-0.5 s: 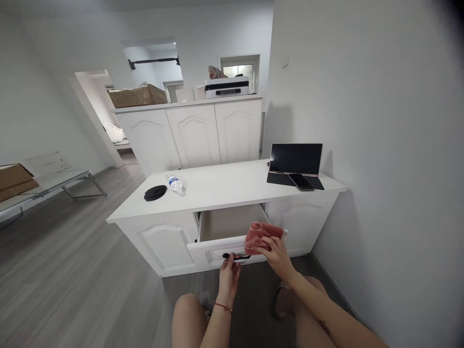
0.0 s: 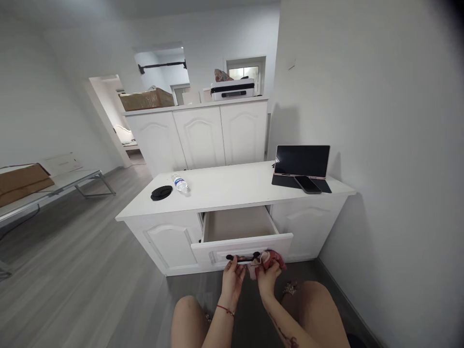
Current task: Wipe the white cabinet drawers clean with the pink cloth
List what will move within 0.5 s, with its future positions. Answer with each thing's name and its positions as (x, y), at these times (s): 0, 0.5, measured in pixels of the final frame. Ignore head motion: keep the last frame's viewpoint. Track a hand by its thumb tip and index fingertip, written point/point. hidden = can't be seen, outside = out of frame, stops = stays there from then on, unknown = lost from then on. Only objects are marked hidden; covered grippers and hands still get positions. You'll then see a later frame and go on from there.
left hand: (239, 257)/(235, 261) (205, 291)/(201, 292)

